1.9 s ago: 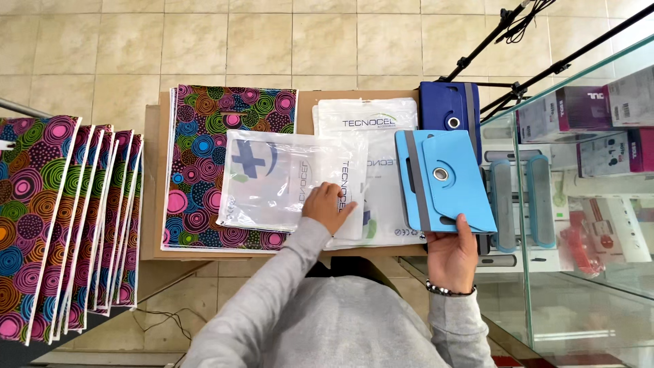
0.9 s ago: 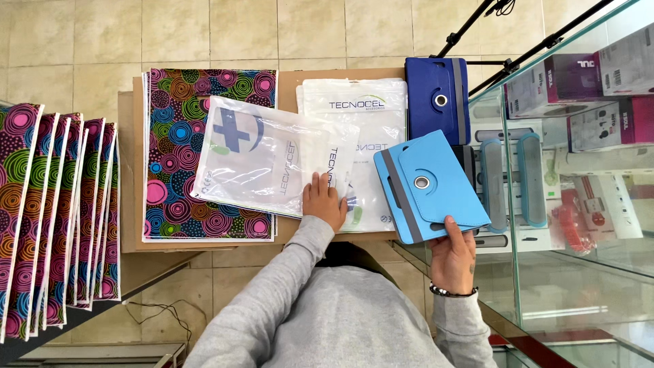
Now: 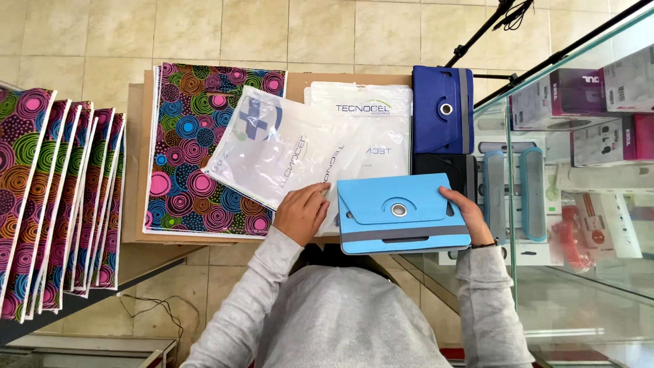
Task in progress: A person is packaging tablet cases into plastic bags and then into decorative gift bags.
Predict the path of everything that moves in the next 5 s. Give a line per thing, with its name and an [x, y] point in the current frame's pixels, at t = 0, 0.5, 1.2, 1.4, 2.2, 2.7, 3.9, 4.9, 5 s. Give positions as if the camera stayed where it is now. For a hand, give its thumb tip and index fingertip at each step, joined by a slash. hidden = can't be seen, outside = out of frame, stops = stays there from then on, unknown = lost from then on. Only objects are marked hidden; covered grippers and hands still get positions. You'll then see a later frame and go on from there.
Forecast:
light blue tablet case: [401, 213] [358, 191] [266, 166] [223, 154] hidden hidden [246, 202] hidden hidden
clear Tecnocel plastic bag: [286, 155] [317, 174] [235, 125] [220, 128] [272, 189] [283, 193] [266, 193] [284, 196] [285, 196]
left hand: [329, 202]/[322, 205] [351, 217]/[344, 217] [228, 155]/[239, 163] [124, 138]/[68, 116] [217, 201]/[212, 198] [220, 208]/[214, 206] [231, 204]/[226, 198] [274, 196]/[278, 195] [279, 196]/[280, 195]
right hand: [448, 189]/[442, 194] [390, 180]/[397, 179] [245, 213]/[256, 177] [303, 156]/[307, 147] [230, 200]/[234, 183] [234, 190]/[230, 202] [253, 196]/[272, 185] [290, 185]/[291, 188] [291, 182]/[290, 188]

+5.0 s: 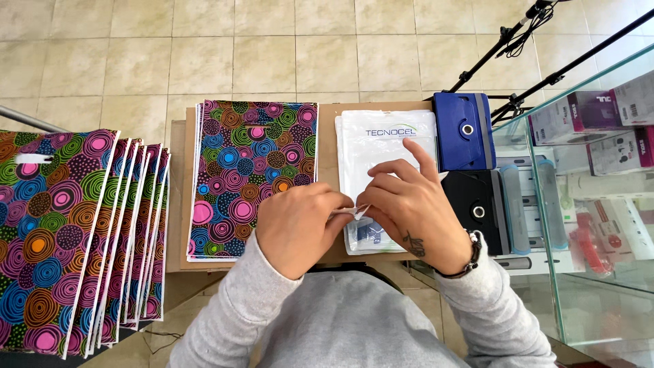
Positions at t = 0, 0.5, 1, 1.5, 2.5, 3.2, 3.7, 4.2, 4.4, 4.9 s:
light blue tablet case: hidden hidden hidden hidden hidden hidden hidden [369, 212] [354, 214] [335, 195]
clear Tecnocel plastic bag: [356, 212] [356, 214] [340, 217] [340, 221] [368, 203] [377, 202] [387, 195] [369, 199] [354, 202] [333, 172]
left hand: [349, 212]/[347, 212] [348, 223]/[337, 214] [332, 224]/[320, 226] [327, 227]/[326, 225] [355, 215]/[353, 209] [380, 210]/[381, 198] [386, 195]/[386, 191] [344, 211]/[345, 194] [316, 218]/[317, 196] [259, 177]/[264, 166]
right hand: [363, 198]/[363, 205] [365, 207]/[369, 201] [343, 209]/[351, 215] [337, 220]/[348, 216] [396, 202]/[387, 195] [403, 195]/[406, 170] [400, 192]/[415, 159] [408, 187]/[423, 147] [399, 221]/[398, 155] [380, 193]/[377, 192]

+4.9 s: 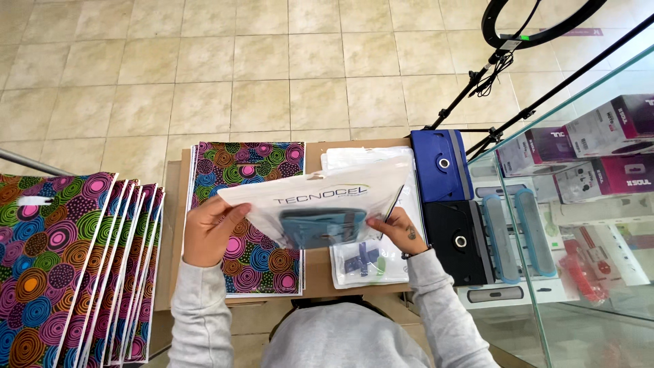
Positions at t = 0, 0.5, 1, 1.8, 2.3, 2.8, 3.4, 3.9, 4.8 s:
light blue tablet case: [322, 226] [345, 239] [347, 240] [372, 229] [409, 210] [424, 200] [428, 197] [425, 201] [413, 207]
clear Tecnocel plastic bag: [319, 204] [372, 213] [383, 212] [392, 195] [424, 180] [442, 178] [448, 176] [448, 181] [433, 190]
colorful circle-patterned gift bag: [246, 218] [246, 218] [246, 218] [246, 218] [246, 218] [252, 205] [262, 212] [259, 214] [252, 211]
left hand: [248, 211]/[252, 200] [320, 213]/[328, 228] [304, 257]/[299, 197] [298, 257]/[322, 235] [302, 253]/[291, 242] [286, 230]/[283, 228] [241, 270]/[241, 266] [313, 253]/[308, 242] [320, 263]/[313, 252]
right hand: [367, 223]/[364, 222] [339, 253]/[338, 230] [364, 239]/[353, 216] [391, 226]/[381, 216] [428, 224]/[434, 208] [443, 218]/[450, 205] [448, 218]/[456, 202] [442, 221]/[452, 206] [428, 225]/[437, 210]

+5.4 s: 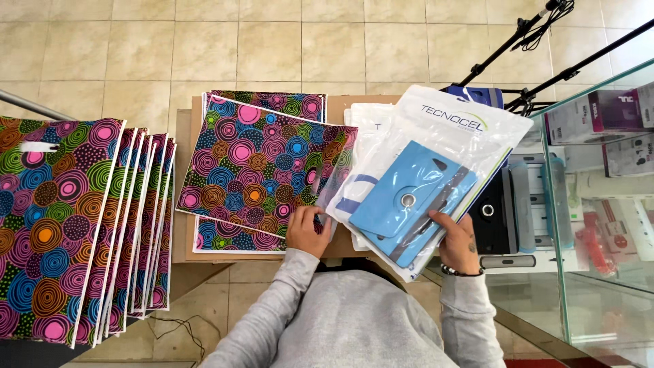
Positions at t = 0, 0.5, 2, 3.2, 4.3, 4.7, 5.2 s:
light blue tablet case: [412, 202] [383, 182] [370, 193] [374, 196] [368, 200] [361, 187] [315, 119]
clear Tecnocel plastic bag: [424, 179] [408, 170] [407, 189] [411, 199] [403, 210] [404, 190] [353, 74]
colorful circle-patterned gift bag: [265, 170] [268, 191] [266, 195] [266, 201] [293, 239] [290, 233] [298, 191]
left hand: [325, 219]/[323, 211] [334, 245]/[339, 210] [339, 248]/[345, 217] [335, 242]/[340, 218] [337, 172]/[350, 161] [338, 175]/[343, 168] [283, 130]/[276, 111]
right hand: [437, 215]/[446, 210] [391, 206]/[403, 199] [369, 222]/[385, 223] [377, 229]/[390, 239] [352, 229]/[373, 218] [365, 251]/[385, 220] [392, 181]/[424, 147]

